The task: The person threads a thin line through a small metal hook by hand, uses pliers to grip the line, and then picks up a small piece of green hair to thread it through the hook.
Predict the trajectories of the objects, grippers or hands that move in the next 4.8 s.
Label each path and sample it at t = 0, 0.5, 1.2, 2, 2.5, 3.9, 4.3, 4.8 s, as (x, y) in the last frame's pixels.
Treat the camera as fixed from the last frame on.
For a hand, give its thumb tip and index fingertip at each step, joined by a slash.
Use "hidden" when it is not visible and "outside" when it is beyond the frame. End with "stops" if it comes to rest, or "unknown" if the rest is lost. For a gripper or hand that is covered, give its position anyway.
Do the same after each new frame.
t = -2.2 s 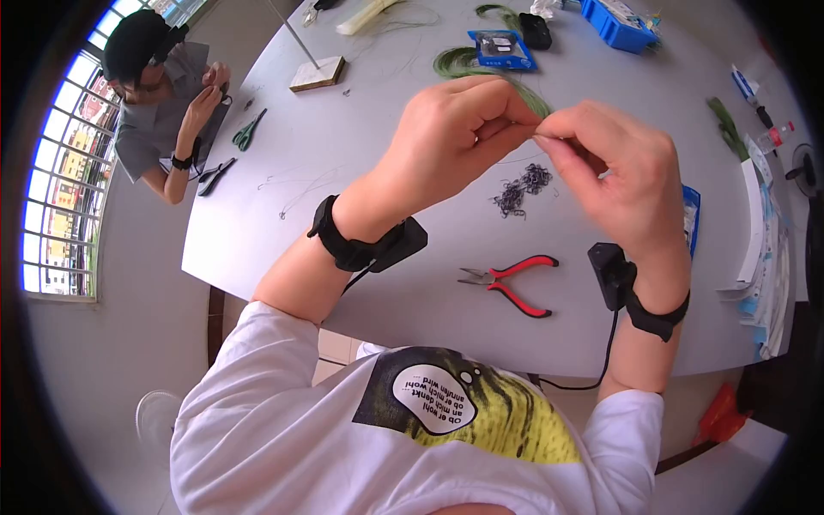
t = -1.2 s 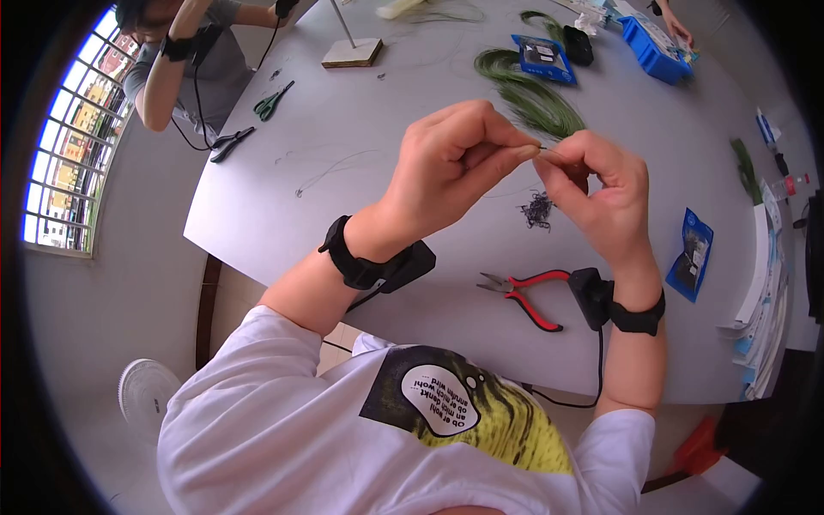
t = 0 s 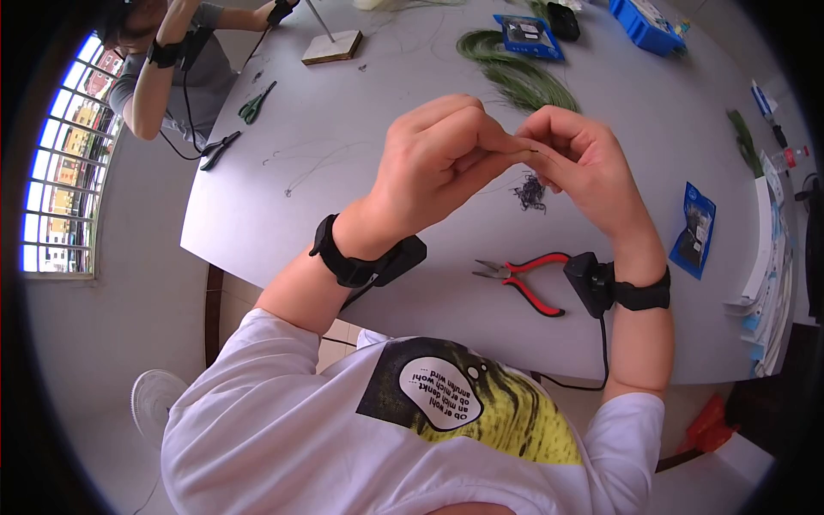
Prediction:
red-handled pliers: (518, 276) (518, 276) (518, 276) (518, 276) (518, 276) (591, 178) (592, 179) (708, 185)
thin green line: (528, 132) (533, 123) (526, 137) (528, 136) (539, 135) (527, 130) (526, 132) (599, 106)
left hand: (510, 152)/(505, 150) (495, 130)/(492, 124) (501, 137)/(495, 134) (500, 139)/(492, 137) (491, 128)/(486, 127) (507, 132)/(498, 126) (509, 133)/(500, 127) (481, 92)/(472, 92)
right hand: (513, 146)/(516, 151) (552, 120)/(546, 117) (536, 141)/(535, 145) (536, 144)/(544, 142) (548, 259)/(549, 216) (600, 205)/(613, 168) (602, 204)/(614, 170) (709, 203)/(720, 183)

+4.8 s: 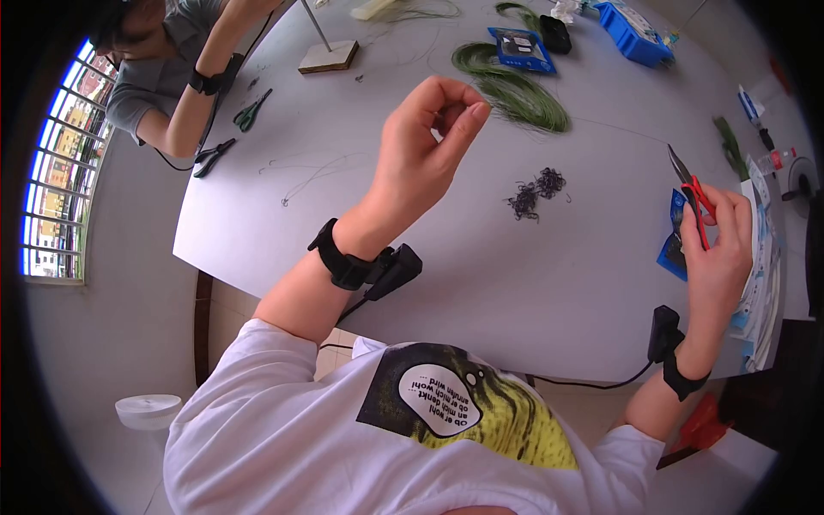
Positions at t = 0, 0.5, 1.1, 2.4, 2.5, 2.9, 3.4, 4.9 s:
red-handled pliers: (694, 193) (717, 212) (714, 222) (552, 264) stops
thin green line: (592, 122) (603, 127) (603, 137) (538, 165) (540, 166) (554, 173) (557, 192) (552, 183)
small metal hook: hidden hidden hidden (540, 163) (540, 165) (554, 160) (559, 164) (553, 182)
left hand: (483, 109)/(474, 108) (474, 109)/(470, 100) (481, 114)/(475, 108) (525, 166)/(520, 157) (527, 169)/(522, 159) (539, 169)/(550, 192) (548, 204)/(543, 217) (539, 183)/(536, 184)
right hand: (694, 210)/(705, 190) (717, 219)/(726, 205) (712, 227)/(719, 222) (547, 175)/(551, 169) (547, 176)/(552, 173) (561, 173)/(561, 170) (568, 175)/(563, 171) (560, 192)/(566, 188)

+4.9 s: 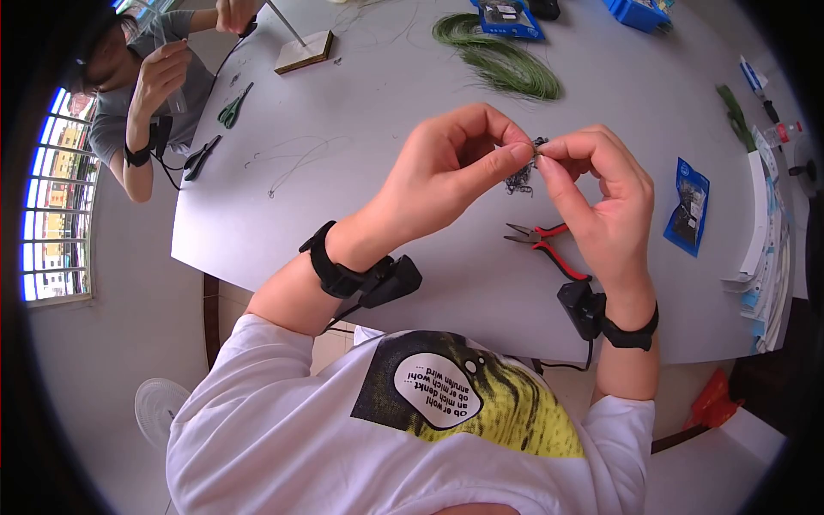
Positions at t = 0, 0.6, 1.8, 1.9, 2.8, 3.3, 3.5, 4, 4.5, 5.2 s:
thin green line: (536, 152) (534, 153) (538, 153) (538, 153) (538, 153) (533, 142) (538, 150) (537, 144) (533, 152) (487, 111)
small metal hook: (537, 151) (535, 151) (542, 152) (542, 152) (540, 152) (543, 149) (541, 147) (540, 145) (548, 142) (558, 138)
left hand: (521, 153)/(519, 153) (522, 156)/(518, 160) (509, 151)/(509, 145) (510, 152)/(510, 146) (513, 154)/(507, 147) (510, 144)/(504, 138) (518, 153)/(513, 150) (517, 151)/(520, 143) (517, 160)/(527, 142) (468, 93)/(466, 52)

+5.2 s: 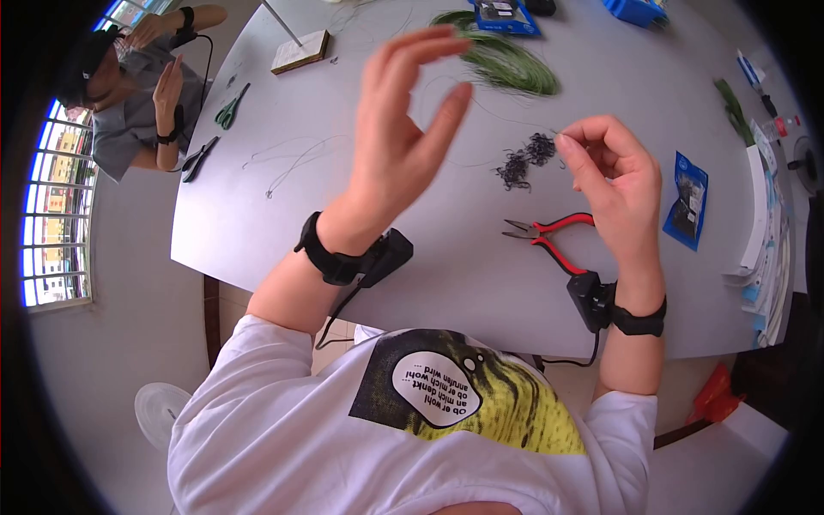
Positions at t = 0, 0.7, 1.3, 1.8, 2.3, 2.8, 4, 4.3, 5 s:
thin green line: (483, 107) (535, 143) (456, 203) (457, 293) (457, 285) (468, 292) (462, 299) stops
small metal hook: (555, 133) (537, 141) (507, 114) (527, 137) hidden hidden hidden hidden hidden
small metal hook: (563, 165) (563, 165) (563, 165) (563, 165) (563, 165) (561, 167) (534, 147) stops
left hand: (464, 89)/(461, 48) (516, 142)/(518, 138) (489, 106)/(499, 113) (509, 129)/(513, 135) (519, 144)/(515, 146) (525, 150)/(520, 155) (521, 152)/(522, 163) (516, 148)/(522, 163) (513, 139)/(513, 158)
right hand: (562, 140)/(566, 144) (548, 152)/(552, 154) (462, 267)/(445, 238) (535, 151)/(540, 152) (568, 150)/(571, 151) (570, 160)/(572, 157) (544, 145)/(542, 148) (533, 143)/(532, 144) (537, 146)/(541, 146)

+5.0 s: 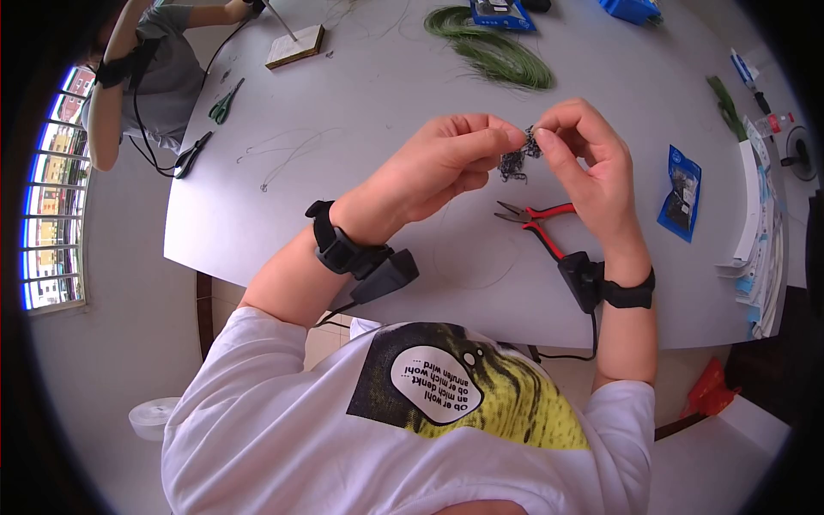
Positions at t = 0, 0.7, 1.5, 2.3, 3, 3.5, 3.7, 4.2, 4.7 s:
thin green line: (461, 285) (462, 279) (461, 274) (460, 276) (459, 274) (459, 273) (459, 271) (461, 272) (482, 144)
small metal hook: (532, 133) (528, 136) (525, 139) (524, 137) (525, 140) (525, 139) (523, 139) (522, 119) (504, 109)
left hand: (514, 129)/(513, 147) (510, 124)/(515, 135) (516, 135)/(514, 142) (513, 132)/(510, 142) (518, 138)/(513, 143) (515, 140)/(509, 144) (511, 140)/(507, 143) (505, 111)/(504, 122) (493, 102)/(487, 113)
right hand: (537, 136)/(541, 136) (520, 152)/(523, 154) (534, 146)/(543, 146) (529, 148)/(534, 142) (530, 146)/(538, 143) (536, 148)/(540, 145) (532, 147)/(541, 142) (466, 204)/(450, 163) (632, 124)/(618, 145)

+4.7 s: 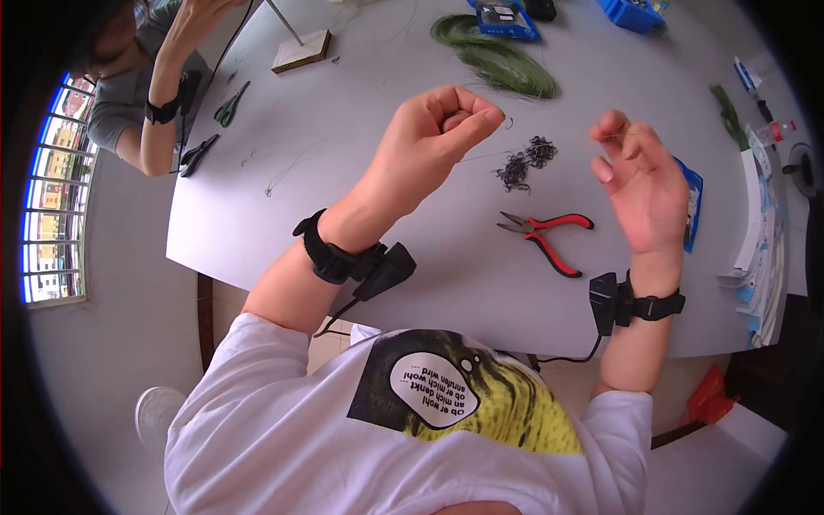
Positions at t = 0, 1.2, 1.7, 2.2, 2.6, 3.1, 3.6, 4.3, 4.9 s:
thin green line: (487, 156) (538, 152) (537, 161) (529, 160) (541, 156) (542, 157) (541, 162) (540, 162) (534, 158)
small metal hook: (509, 122) (532, 158) (535, 171) (527, 161) (534, 160) (538, 162) (538, 162) (538, 162) (533, 157)
left hand: (498, 114)/(492, 124) (521, 161)/(514, 166) (526, 171)/(514, 173) (519, 163)/(507, 168) (522, 162)/(515, 164) (525, 163)/(522, 163) unknown
right hand: (635, 138)/(621, 159) (557, 158)/(559, 154) (551, 168)/(556, 160) (547, 168)/(554, 160) (555, 161)/(563, 161) (559, 159)/(567, 162) (554, 169)/(562, 169) (553, 166)/(561, 166) (550, 159)/(569, 149)

